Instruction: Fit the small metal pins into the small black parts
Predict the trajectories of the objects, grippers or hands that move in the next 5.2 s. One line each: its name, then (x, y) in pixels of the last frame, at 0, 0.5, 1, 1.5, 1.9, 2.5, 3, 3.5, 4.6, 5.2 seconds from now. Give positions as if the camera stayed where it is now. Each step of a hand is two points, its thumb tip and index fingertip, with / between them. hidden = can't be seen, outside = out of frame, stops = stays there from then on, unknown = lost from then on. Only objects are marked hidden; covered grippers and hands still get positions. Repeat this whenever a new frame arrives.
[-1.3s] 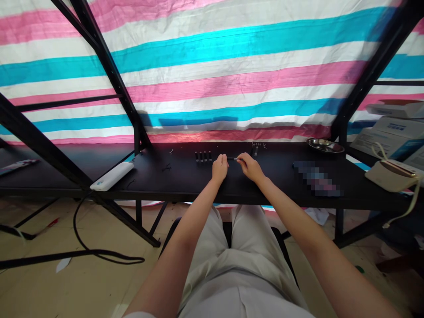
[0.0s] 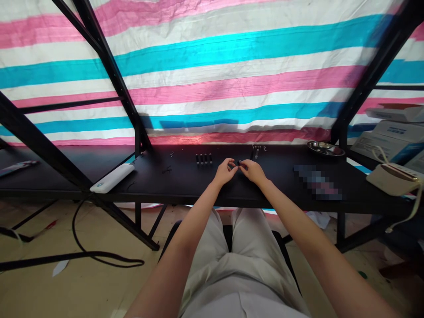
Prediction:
small black part with metal tip: (237, 163) (254, 157) (252, 156) (256, 156) stops
small black part with metal tip: (211, 159) (211, 159) (211, 159) (211, 159) (211, 159) (211, 159) (210, 156) (220, 159) (234, 162) (234, 162)
left hand: (236, 168)/(235, 163) (233, 167)/(234, 166) (232, 168)/(234, 166) (232, 168)/(234, 166) (232, 168)/(234, 166) (232, 168)/(234, 166) (218, 160)/(214, 151) (218, 158)/(220, 157) (228, 163)/(230, 160) (229, 162)/(230, 162)
right hand: (241, 166)/(239, 166) (252, 159)/(253, 158) (251, 158)/(252, 158) (255, 161)/(255, 161) (255, 160)/(257, 159) (257, 163)/(258, 162) (242, 167)/(243, 169) (242, 166)/(243, 168) (238, 164)/(237, 163) (238, 165)/(236, 164)

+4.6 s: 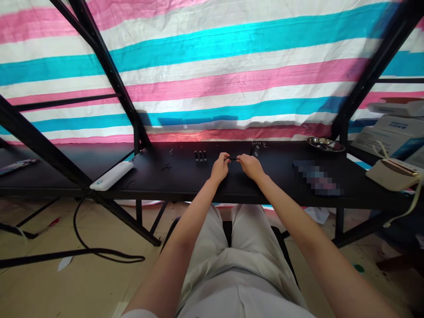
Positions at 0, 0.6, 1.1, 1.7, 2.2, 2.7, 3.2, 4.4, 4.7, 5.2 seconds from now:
small black part with metal tip: (233, 159) (233, 159) (233, 159) (231, 159) (231, 159) (231, 159) (232, 159) (251, 155) (255, 156) (255, 157)
right hand: (237, 160)/(236, 160) (237, 161)/(236, 161) (237, 161)/(235, 161) (236, 161)/(236, 161) (236, 161)/(236, 161) (236, 162)/(235, 159) (237, 162)/(234, 160) (250, 157)/(251, 158) (254, 158)/(254, 159) (254, 159)/(256, 159)

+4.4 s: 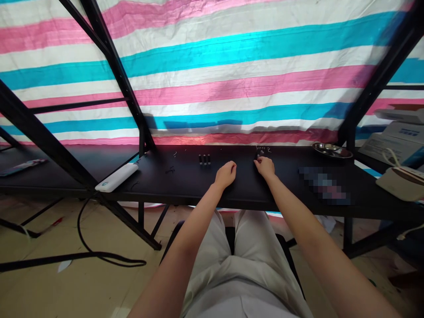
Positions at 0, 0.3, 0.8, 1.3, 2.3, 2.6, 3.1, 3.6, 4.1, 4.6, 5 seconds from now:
small black part with metal tip: (209, 160) (209, 160) (209, 160) (209, 160) (209, 158) (233, 159) (238, 164) (238, 163) (237, 163) (236, 165) (239, 161)
left hand: (235, 168)/(237, 168) (234, 168)/(237, 168) (234, 169)/(237, 168) (234, 168)/(236, 168) (214, 161)/(214, 157) (226, 161)/(229, 159) (235, 166)/(234, 163) (235, 164)/(234, 165) (232, 159)/(232, 167) (231, 160)/(231, 167) (231, 164)/(228, 164)
right hand: (255, 161)/(255, 163) (259, 163)/(259, 163) (259, 163)/(261, 164) (261, 164)/(262, 166) (244, 169)/(244, 172) (243, 167)/(242, 165) (243, 164)/(244, 168) (243, 162)/(245, 166) (242, 163)/(243, 166) (240, 167)/(236, 165) (244, 164)/(242, 164)

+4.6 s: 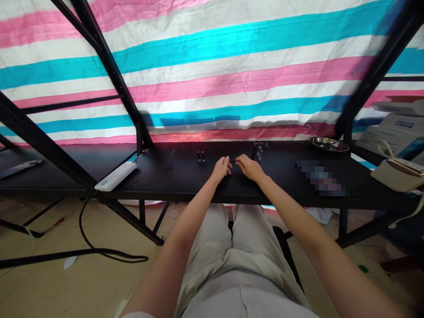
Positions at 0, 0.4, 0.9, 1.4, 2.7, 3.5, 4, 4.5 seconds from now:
small black part with metal tip: (234, 161) (236, 157) (236, 164) (254, 158) (257, 160) (259, 154) stops
left hand: (229, 157)/(229, 164) (229, 160)/(226, 161) (236, 166)/(234, 162) (234, 164)/(233, 166) (233, 165)/(233, 167) (234, 166)/(234, 168) (233, 174)/(235, 173) (197, 155)/(203, 150)
right hand: (237, 163)/(234, 162) (241, 160)/(240, 160) (237, 167)/(236, 166) (254, 159)/(255, 161) (257, 161)/(261, 162) (262, 153)/(266, 153) (251, 156)/(250, 157) (247, 158)/(245, 158)

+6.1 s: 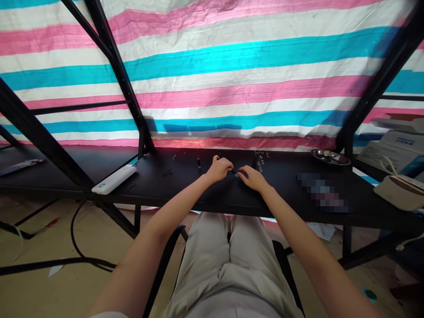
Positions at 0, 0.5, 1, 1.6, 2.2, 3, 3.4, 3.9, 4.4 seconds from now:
small black part with metal tip: (234, 172) (234, 173) (233, 172) (234, 168) (236, 175) (256, 170) stops
left hand: (229, 168)/(233, 170) (230, 171)/(232, 171) (226, 168)/(228, 170) (227, 169)/(228, 172) (235, 174)/(235, 176) (230, 177)/(234, 175) stops
right hand: (240, 174)/(239, 172) (238, 176)/(238, 176) (239, 176)/(239, 176) (239, 172)/(238, 172) (236, 177)/(236, 178) (255, 172)/(258, 175) stops

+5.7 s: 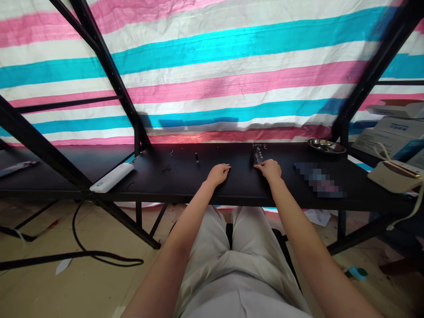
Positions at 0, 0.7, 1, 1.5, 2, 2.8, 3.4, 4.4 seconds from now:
small black part with metal tip: (197, 157) (197, 157) (197, 157) (196, 157) (205, 161) (233, 164) stops
left hand: (228, 170)/(232, 168) (228, 170)/(232, 168) (226, 169)/(230, 168) (197, 160)/(199, 151) (204, 160)/(206, 160) (230, 164)/(231, 161) stops
right hand: (255, 166)/(260, 166) (261, 152)/(259, 153) (250, 159)/(248, 161) (243, 163)/(242, 165) (242, 164)/(241, 166) (238, 166)/(237, 162) (237, 167)/(236, 165) (238, 167)/(237, 162)

